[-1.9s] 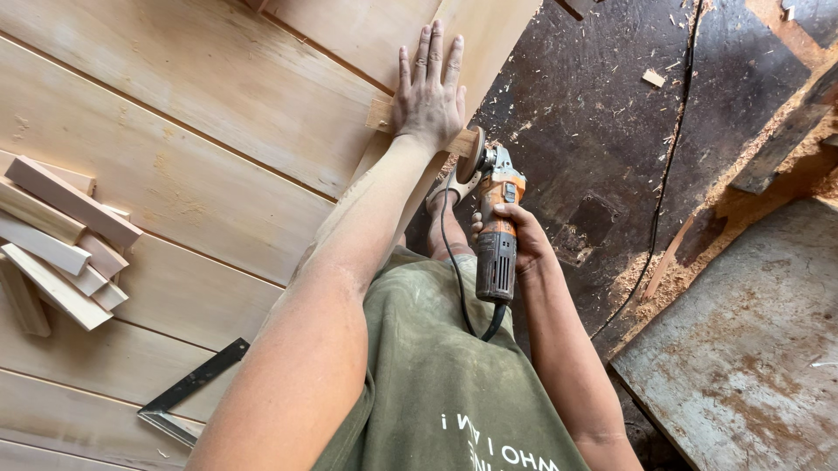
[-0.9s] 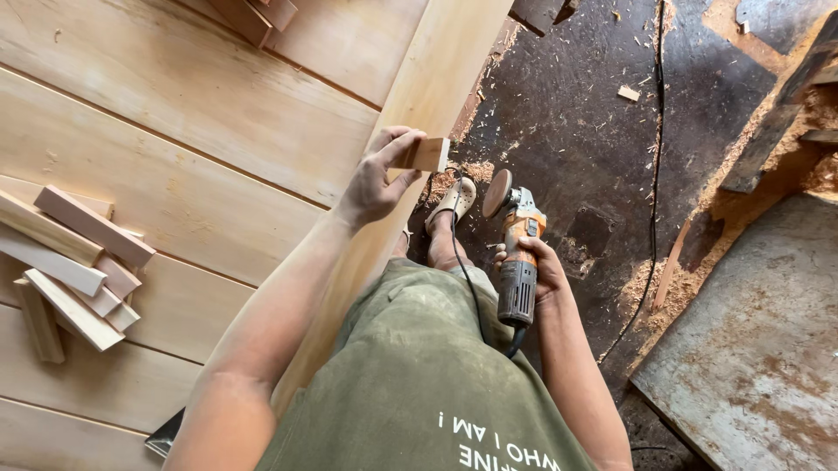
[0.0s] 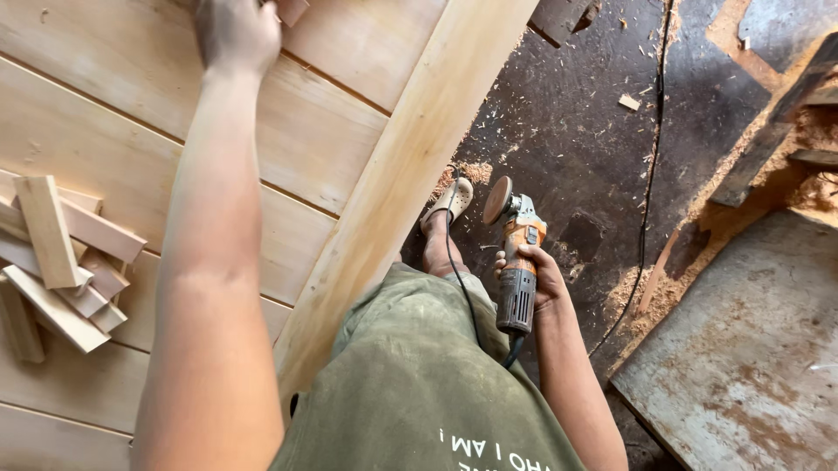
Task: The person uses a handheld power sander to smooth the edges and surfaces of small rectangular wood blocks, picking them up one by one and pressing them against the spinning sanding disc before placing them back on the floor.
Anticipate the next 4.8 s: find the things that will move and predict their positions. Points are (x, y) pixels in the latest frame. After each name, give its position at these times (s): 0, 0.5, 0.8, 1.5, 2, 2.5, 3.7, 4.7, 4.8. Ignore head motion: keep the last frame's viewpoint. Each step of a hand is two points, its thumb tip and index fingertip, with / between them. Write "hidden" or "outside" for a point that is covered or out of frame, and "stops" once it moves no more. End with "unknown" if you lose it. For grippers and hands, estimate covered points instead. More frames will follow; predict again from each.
orange and grey power sander: (520, 251) (521, 252) (521, 254) (506, 245) (506, 240) (506, 241) (505, 243) (514, 250) (515, 252)
pinkish wood block: hidden hidden (405, 135) (431, 163) (432, 166) (432, 167) (432, 168) (332, 99) (350, 100)
right hand: (522, 247)/(505, 244) (522, 247)/(505, 246) (523, 248)/(505, 245) (507, 241)/(487, 236) (507, 235)/(491, 230) (507, 235)/(490, 230) (506, 236)/(489, 230) (517, 247)/(499, 241) (517, 246)/(499, 240)

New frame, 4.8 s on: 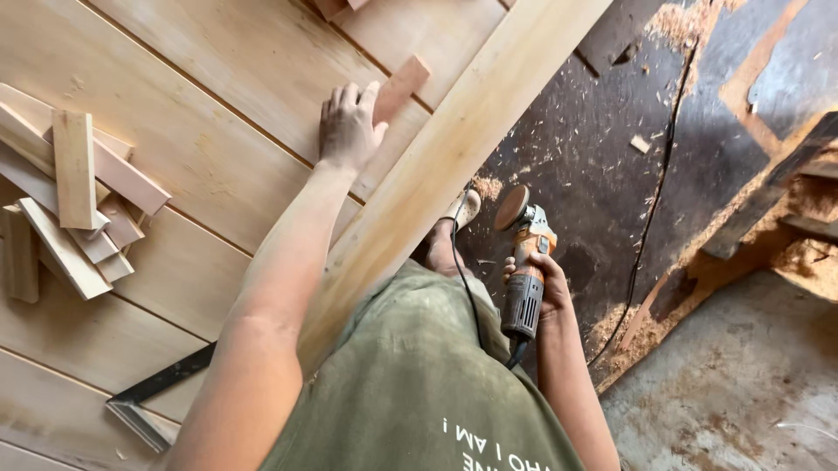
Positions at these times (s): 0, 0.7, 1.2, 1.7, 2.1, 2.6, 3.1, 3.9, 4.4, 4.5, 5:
orange and grey power sander: (529, 259) (527, 252) (530, 271) (529, 260) (530, 261) (528, 251) (524, 244) stops
pinkish wood block: (394, 93) (100, 172) stops
pinkish wood block: hidden hidden outside (291, 26) (466, 149) (472, 158) stops
left hand: (377, 120)/(362, 74) (313, 34)/outside outside (268, 87)/(272, 78) (426, 123)/(428, 112) (500, 134)/(502, 92) stops
right hand: (533, 253)/(514, 247) (530, 246)/(514, 244) (530, 257)/(514, 253) (531, 255)/(515, 252) (534, 253)/(518, 249) (532, 245)/(513, 241) (529, 237)/(508, 233) stops

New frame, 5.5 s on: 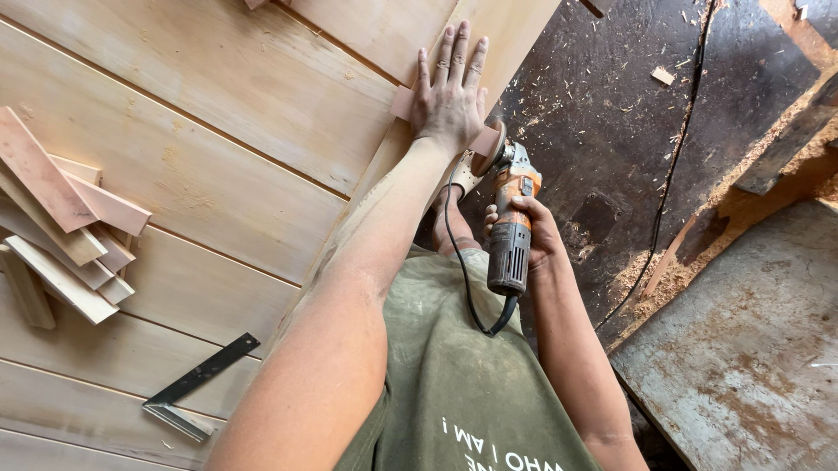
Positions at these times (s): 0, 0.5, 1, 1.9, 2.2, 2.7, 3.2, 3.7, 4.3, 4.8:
orange and grey power sander: (513, 207) (520, 201) (533, 243) (528, 234) (531, 239) (527, 242) (530, 237) (521, 234) (519, 229) (521, 227)
pinkish wood block: (444, 122) (443, 118) (435, 136) (40, 222) stops
pinkish wood block: outside outside outside outside outside (326, 36) (447, 162) (453, 153) (447, 142) (445, 142)
left hand: (483, 88)/(482, 35) (481, 86)/(480, 31) (435, 150)/(449, 106) (117, 115)/(40, 92) outside (309, 79)/(310, 61) (402, 173)/(413, 149) (459, 159)/(469, 121) (483, 95)/(477, 42) (485, 96)/(477, 42)
right hand: (515, 200)/(495, 199) (522, 193)/(503, 189) (536, 237)/(515, 231) (531, 229)/(511, 224) (535, 233)/(515, 226) (529, 235)/(513, 227) (531, 232)/(513, 230) (523, 226)/(504, 223) (522, 224)/(504, 218) (524, 220)/(503, 216)

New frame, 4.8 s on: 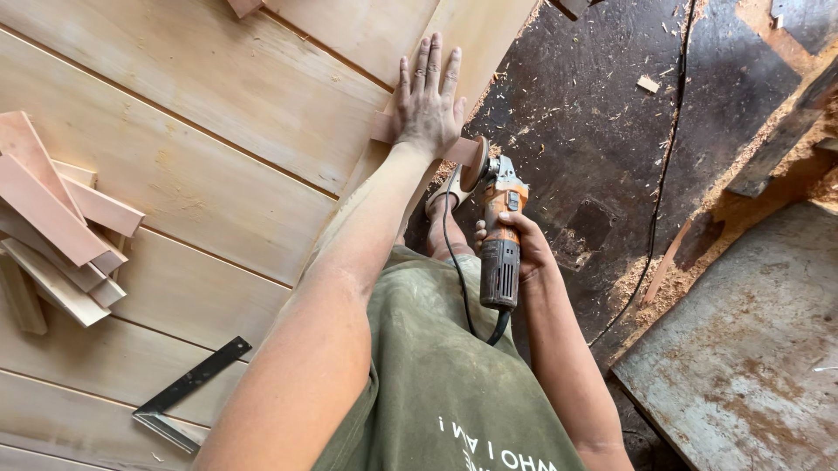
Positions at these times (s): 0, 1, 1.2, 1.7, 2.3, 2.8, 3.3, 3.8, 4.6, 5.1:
orange and grey power sander: (501, 222) (505, 217) (505, 216) (503, 217) (510, 225) (517, 243) (509, 238) (507, 239) (498, 233) (495, 222)
pinkish wood block: (423, 139) (425, 142) (424, 142) (424, 140) (424, 137) (225, 125) (67, 206) stops
pinkish wood block: (245, 7) (245, 7) (245, 7) (245, 7) (245, 7) (245, 7) (245, 7) outside (422, 144) (417, 139)
right hand: (503, 215)/(484, 213) (504, 211)/(489, 206) (504, 211)/(486, 207) (502, 210)/(486, 209) (511, 219)/(495, 215) (518, 234)/(497, 234) (509, 231)/(491, 229) (507, 231)/(491, 227) (498, 226)/(481, 221) (497, 216)/(478, 214)

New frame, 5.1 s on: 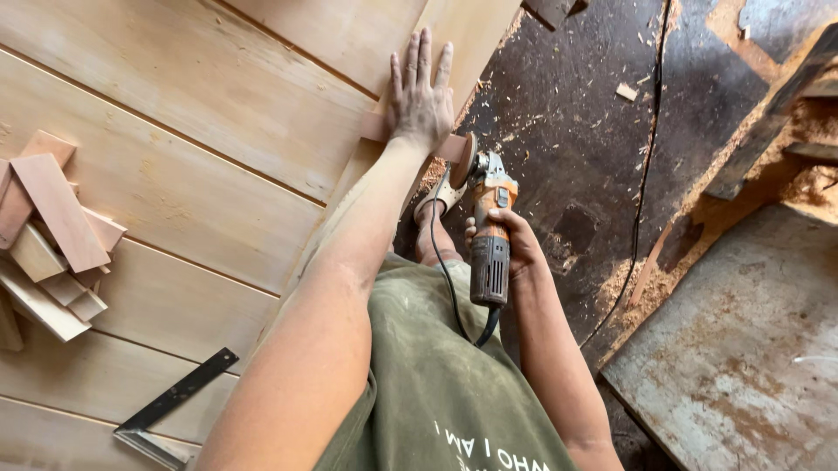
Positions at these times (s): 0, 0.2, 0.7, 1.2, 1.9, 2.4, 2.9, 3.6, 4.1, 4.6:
orange and grey power sander: (491, 218) (492, 216) (493, 212) (494, 210) (491, 213) (492, 208) (502, 242) stops
pinkish wood block: (414, 137) (412, 137) (411, 139) (411, 139) (412, 138) (410, 136) (379, 147) (92, 166) (14, 125) (14, 125)
left hand: (447, 87)/(446, 40) (447, 90)/(446, 42) (445, 90)/(445, 43) (445, 90)/(445, 44) (446, 89)/(445, 45) (445, 89)/(445, 44) (381, 164)/(379, 128) (111, 187)/(87, 175) outside unknown
right hand: (493, 212)/(474, 212) (493, 210)/(477, 209) (493, 207)/(478, 204) (494, 206)/(479, 202) (490, 207)/(475, 206) (492, 203)/(476, 202) (501, 237)/(486, 236) stops

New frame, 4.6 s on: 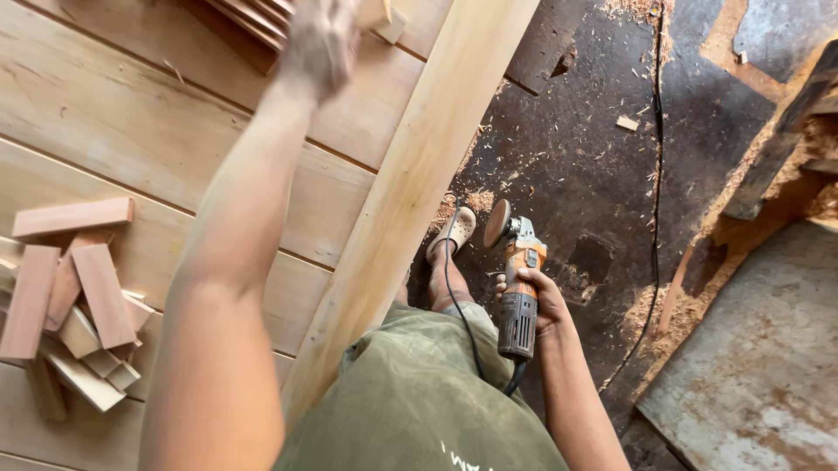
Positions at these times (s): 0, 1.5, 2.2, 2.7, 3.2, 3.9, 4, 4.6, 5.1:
orange and grey power sander: (521, 277) (502, 265) (500, 260) (500, 260) (502, 259) (502, 256) (502, 251) (507, 275) (524, 277)
right hand: (522, 269)/(505, 267) (500, 259)/(486, 254) (499, 255)/(486, 251) (497, 254)/(483, 252) (499, 254)/(489, 248) (499, 250)/(487, 245) (500, 248)/(488, 244) (506, 268)/(491, 264) (526, 273)/(507, 270)

